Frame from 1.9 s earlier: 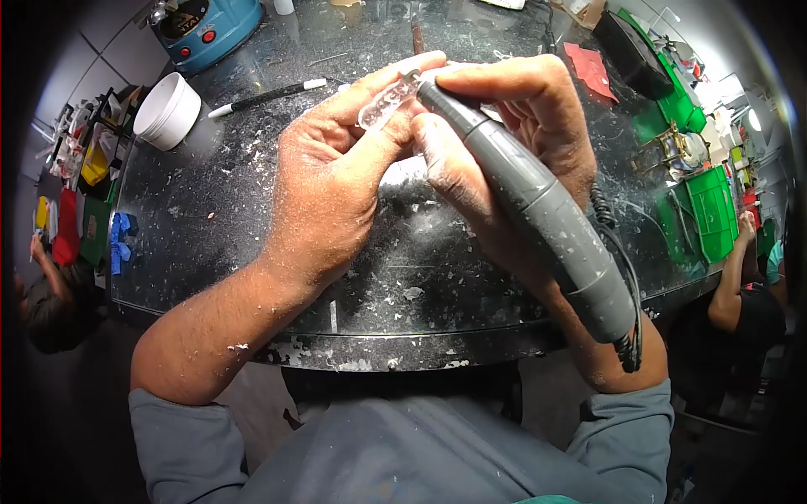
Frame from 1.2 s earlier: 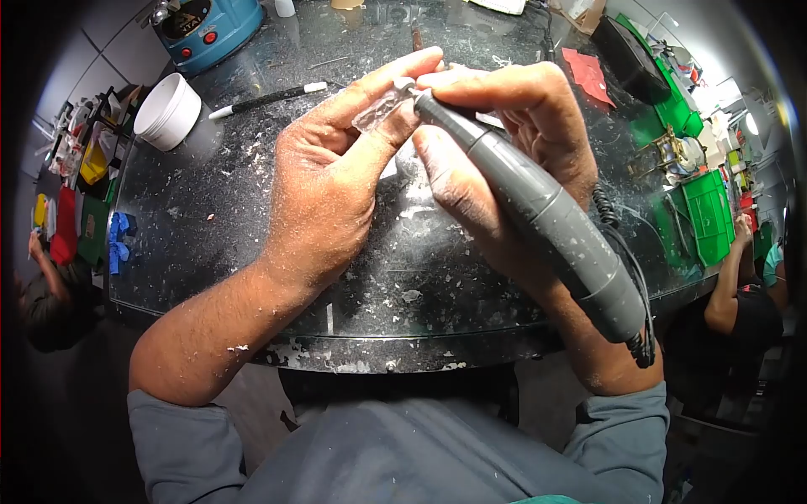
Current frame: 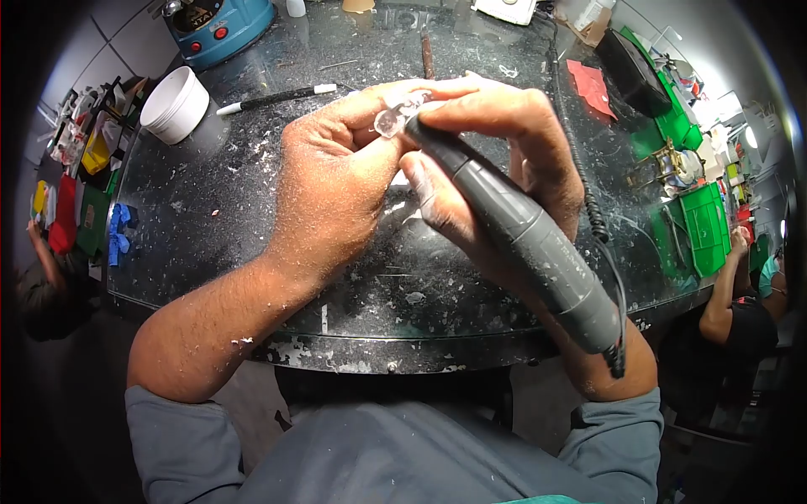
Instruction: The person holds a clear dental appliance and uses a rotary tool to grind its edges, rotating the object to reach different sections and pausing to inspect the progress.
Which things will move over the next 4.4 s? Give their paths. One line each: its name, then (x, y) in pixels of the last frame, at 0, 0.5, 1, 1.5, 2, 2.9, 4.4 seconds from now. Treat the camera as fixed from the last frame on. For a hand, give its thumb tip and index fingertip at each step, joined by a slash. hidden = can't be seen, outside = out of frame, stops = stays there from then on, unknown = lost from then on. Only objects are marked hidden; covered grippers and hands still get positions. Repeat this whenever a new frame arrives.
gray corded rotary tool: (517, 229) (511, 232) (506, 237) (502, 238) (500, 243) (500, 249) (507, 253)
left hand: (414, 120)/(439, 91) (414, 127)/(434, 92) (410, 121)/(437, 91) (409, 123)/(432, 92) (405, 119)/(431, 89) (386, 120)/(415, 75) (392, 121)/(411, 76)
right hand: (413, 175)/(437, 111) (408, 172)/(418, 126) (407, 171)/(421, 124) (405, 172)/(424, 122) (403, 185)/(411, 134) (407, 187)/(419, 136) (409, 186)/(439, 130)

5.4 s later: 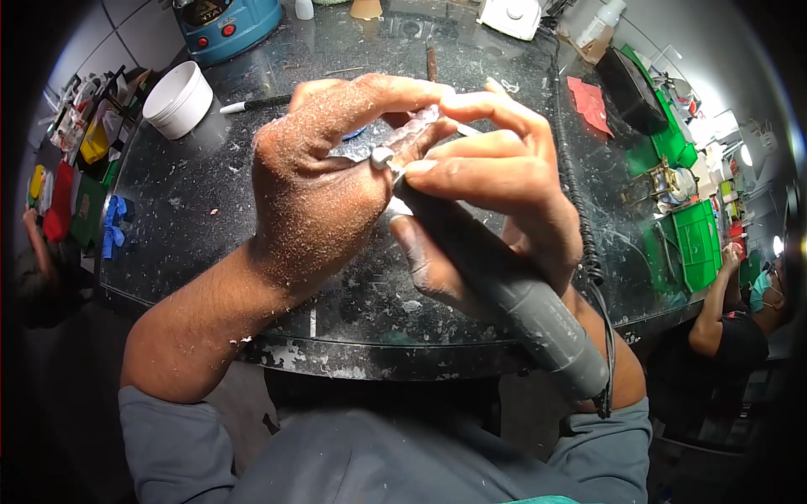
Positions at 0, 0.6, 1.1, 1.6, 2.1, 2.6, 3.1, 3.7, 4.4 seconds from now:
clear dental aligner: (411, 127) (411, 131) (414, 126) (411, 136) (405, 143) (405, 145) (403, 144) (403, 145) (409, 140)
gray corded rotary tool: (504, 280) (513, 274) (515, 276) (511, 275) (516, 274) (516, 276) (516, 276) (518, 275) (539, 268)
left hand: (408, 140)/(423, 100) (399, 141)/(428, 97) (413, 148)/(416, 97) (437, 165)/(425, 110) (445, 173)/(427, 120) (440, 171)/(428, 120) (448, 164)/(425, 111) (441, 153)/(432, 113) (433, 150)/(426, 112)
right hand: (416, 207)/(437, 171) (419, 207)/(461, 159) (401, 214)/(445, 164) (421, 194)/(463, 152) (426, 196)/(473, 158) (426, 195)/(469, 158) (429, 192)/(474, 151) (435, 188)/(473, 144) (446, 192)/(499, 136)

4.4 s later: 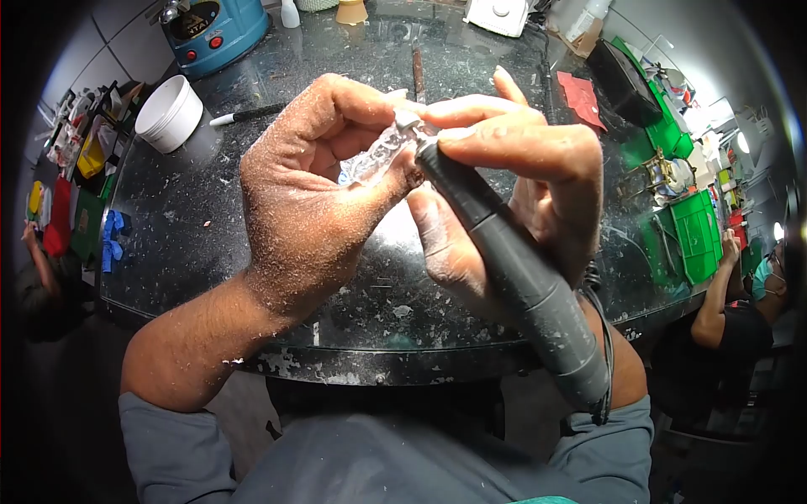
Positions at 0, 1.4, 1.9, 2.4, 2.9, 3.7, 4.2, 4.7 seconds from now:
clear dental aligner: (385, 146) (382, 136) (369, 106) (439, 87) (431, 96) (438, 100) (442, 106) (433, 111)
gray corded rotary tool: (520, 271) (498, 283) (556, 210) (591, 182) (589, 186) (575, 207) (571, 202) (558, 221)
left hand: (410, 155)/(401, 116) (409, 155)/(405, 106) (398, 115)/(417, 94) (377, 83)/(431, 75) (378, 95)/(441, 104) (385, 107)/(450, 107) (387, 116)/(437, 119) (374, 105)/(441, 111)
right hand: (424, 196)/(469, 137) (398, 218)/(420, 176) (440, 138)/(452, 82) (487, 97)/(503, 61) (484, 104)/(496, 66) (492, 128)/(529, 63) (476, 128)/(499, 83) (464, 144)/(486, 96)

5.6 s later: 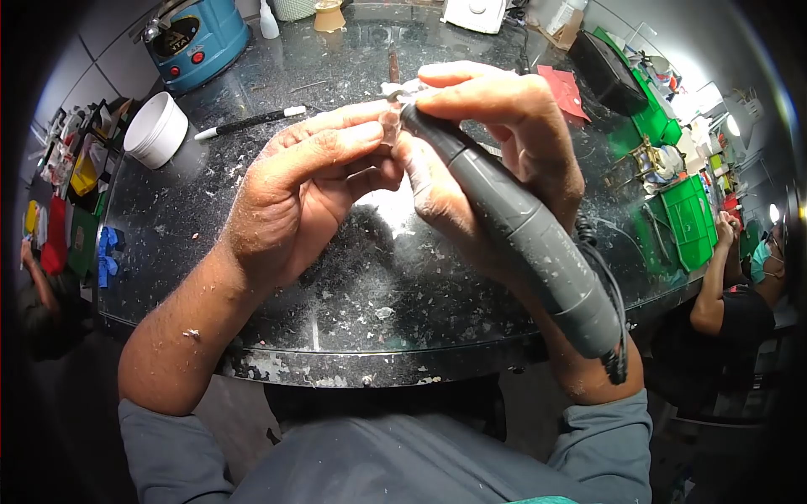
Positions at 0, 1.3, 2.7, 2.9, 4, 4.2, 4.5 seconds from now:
clear dental aligner: (395, 113) (403, 114) (403, 105) (399, 105) (397, 98) stops
gray corded rotary tool: (523, 224) (523, 219) (539, 221) (528, 227) stops
left hand: (345, 118)/(402, 108) (363, 131)/(417, 114) (381, 125)/(418, 128) (384, 129)/(413, 124) (384, 134)/(391, 108) (388, 135)/(395, 114) (391, 136)/(397, 118)
right hand: (422, 149)/(438, 94) (424, 143)/(448, 95) (441, 147)/(475, 84) (429, 144)/(456, 89) (422, 151)/(447, 100) (407, 153)/(446, 99) (408, 151)/(453, 94)

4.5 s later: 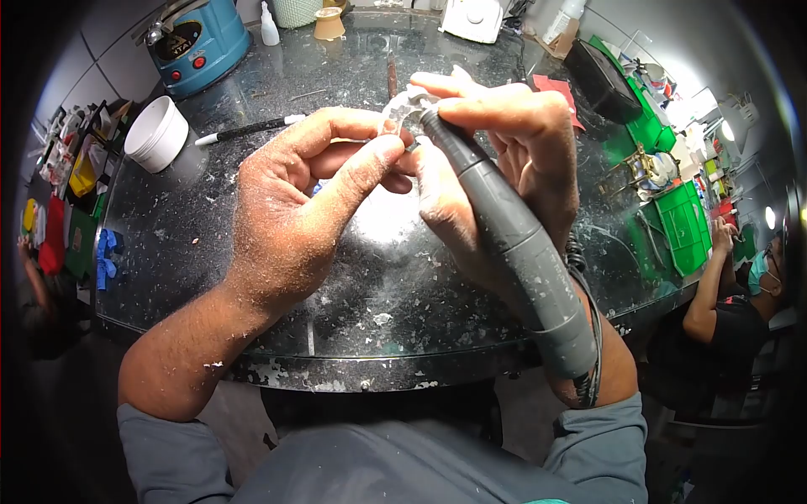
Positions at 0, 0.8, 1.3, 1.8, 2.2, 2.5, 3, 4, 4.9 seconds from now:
gray corded rotary tool: (520, 239) (531, 242) (527, 243) (524, 245) (520, 243) (530, 236) (536, 230) (526, 247) (561, 181)
left hand: (392, 148)/(398, 130) (391, 146)/(397, 129) (392, 150)/(398, 132) (394, 156)/(399, 132) (392, 160)/(401, 135) (393, 157)/(402, 137) (395, 159)/(408, 138) (386, 141)/(395, 122) (355, 120)/(366, 80)
right hand: (409, 163)/(453, 109) (416, 172)/(464, 108) (415, 177)/(455, 113) (418, 166)/(455, 116) (417, 168)/(453, 116) (418, 169)/(455, 113) (435, 158)/(471, 99) (437, 159)/(464, 105) (444, 109)/(454, 73)

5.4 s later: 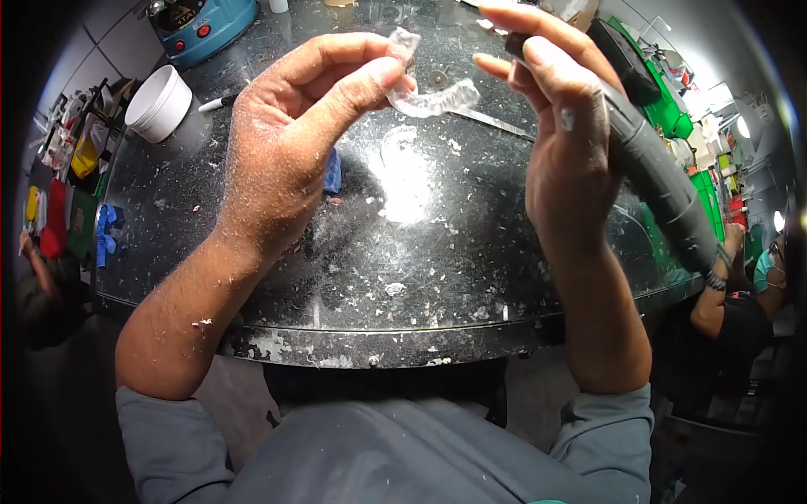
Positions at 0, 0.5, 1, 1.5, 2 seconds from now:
clear dental aligner: (422, 91) (430, 97) (424, 94) (424, 79) (406, 73)
gray corded rotary tool: (641, 154) (611, 145) (615, 163) (604, 156) (590, 171)
left hand: (379, 78)/(395, 50) (400, 96)/(408, 68) (401, 101)/(403, 81) (395, 103)/(396, 71) (372, 107)/(388, 85)
right hand: (521, 37)/(500, 17) (500, 56)/(473, 33) (499, 42)/(482, 19) (463, 63)/(481, 35) (443, 92)/(473, 49)

